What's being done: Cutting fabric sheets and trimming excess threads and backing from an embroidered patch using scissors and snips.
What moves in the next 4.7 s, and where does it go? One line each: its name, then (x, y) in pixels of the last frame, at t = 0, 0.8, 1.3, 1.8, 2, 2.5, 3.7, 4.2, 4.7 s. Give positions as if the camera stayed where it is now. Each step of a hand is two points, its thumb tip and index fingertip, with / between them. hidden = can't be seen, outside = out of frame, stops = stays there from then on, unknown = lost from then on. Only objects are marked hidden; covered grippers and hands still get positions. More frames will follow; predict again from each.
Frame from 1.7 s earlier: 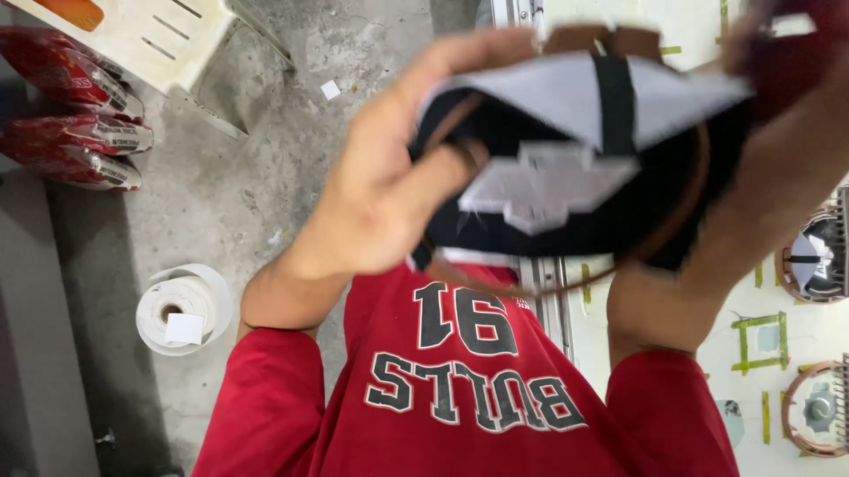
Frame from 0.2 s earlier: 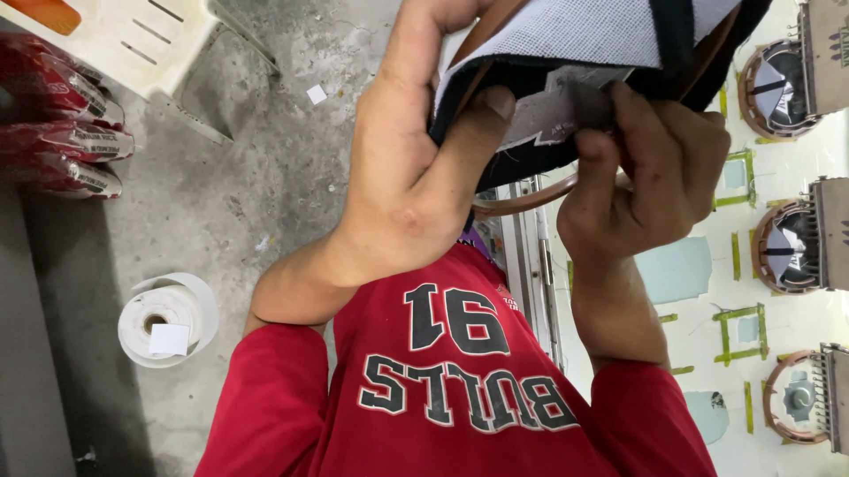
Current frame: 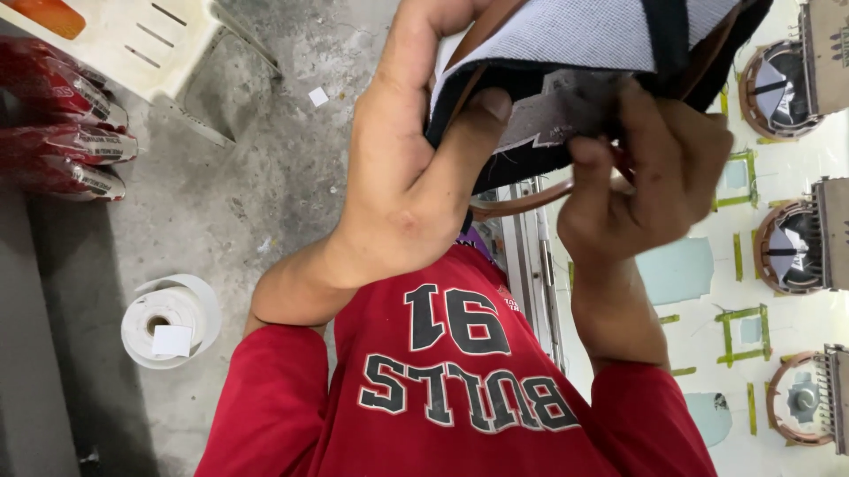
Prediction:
brown embroidery hoop with black fabric: (584, 80) (581, 79) (591, 76) (587, 77) (587, 74) (578, 78) (458, 131) (468, 126) (538, 60)
red-handled thread snips: (613, 130) (608, 123) (617, 126) (603, 117) (606, 115) (593, 116) (486, 147) (498, 133) (546, 72)
left hand: (488, 96)/(501, 7) (497, 88)/(516, 2) (507, 85)/(526, 3) (501, 81)/(523, 11) (501, 77)/(516, 7) (498, 82)/(515, 17) (416, 137)/(420, 78) (433, 135)/(435, 112) (518, 51)/(524, 32)
right hand: (592, 140)/(629, 92) (596, 126)/(616, 95) (600, 135)/(633, 87) (586, 125)/(609, 94) (587, 124)/(613, 89) (584, 121)/(602, 93) (485, 148)/(489, 136) (494, 141)/(503, 129) (535, 68)/(547, 63)

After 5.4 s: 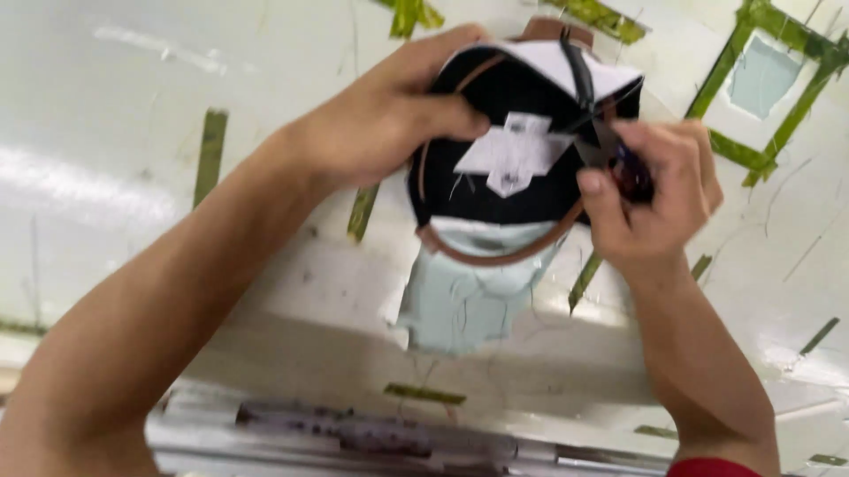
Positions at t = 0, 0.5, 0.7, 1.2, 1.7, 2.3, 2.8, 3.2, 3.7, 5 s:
brown embroidery hoop with black fabric: (520, 146) (499, 129) (496, 130) (491, 123) (494, 120) (497, 123) (499, 115) (503, 119) stops
red-handled thread snips: (616, 159) (587, 173) (585, 178) (599, 219) (608, 232) (606, 203) (547, 199) (549, 192) (549, 189) (540, 189)
left hand: (480, 127)/(508, 84) (460, 139)/(488, 99) (461, 139)/(485, 101) (453, 139)/(480, 109) (458, 134)/(488, 110) (458, 129)/(495, 89) (459, 112)/(501, 65) (457, 120)/(503, 70) (459, 120)/(501, 75) (463, 121)/(509, 69)
right hand: (585, 175)/(621, 134) (565, 189)/(601, 148) (562, 191)/(601, 151) (553, 220)/(597, 167) (553, 222)/(576, 204) (548, 214)/(584, 199) (537, 213)/(571, 193) (540, 202)/(567, 190) (540, 196)/(565, 187) (533, 199)/(562, 185)

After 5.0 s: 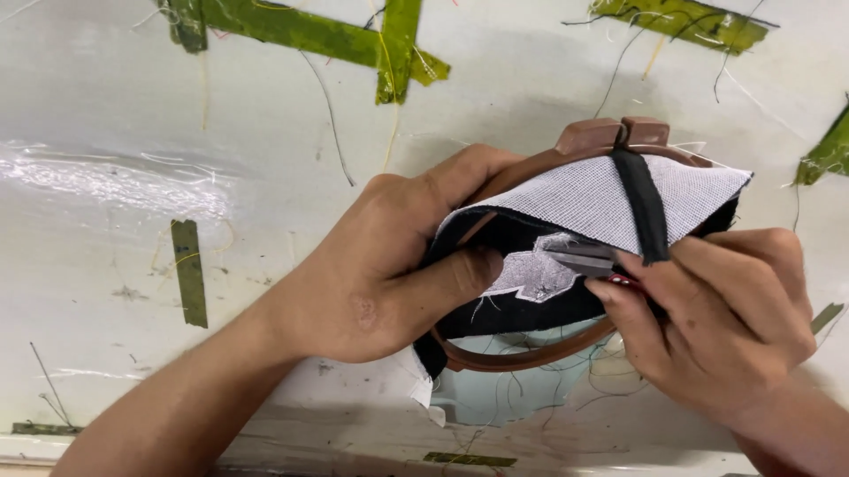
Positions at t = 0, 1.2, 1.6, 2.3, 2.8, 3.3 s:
brown embroidery hoop with black fabric: (557, 252) (553, 254) (548, 243) (525, 212) (459, 320) outside
red-handled thread snips: (605, 266) (605, 272) (639, 285) (641, 161) (599, 268) outside
left hand: (501, 253)/(562, 170) (493, 261)/(555, 176) (483, 244)/(531, 120) (500, 286)/(481, 286) outside outside
right hand: (596, 281)/(636, 262) (594, 289)/(629, 262) (633, 306)/(668, 243) (600, 175)/(682, 128) (546, 287)/(578, 261) outside

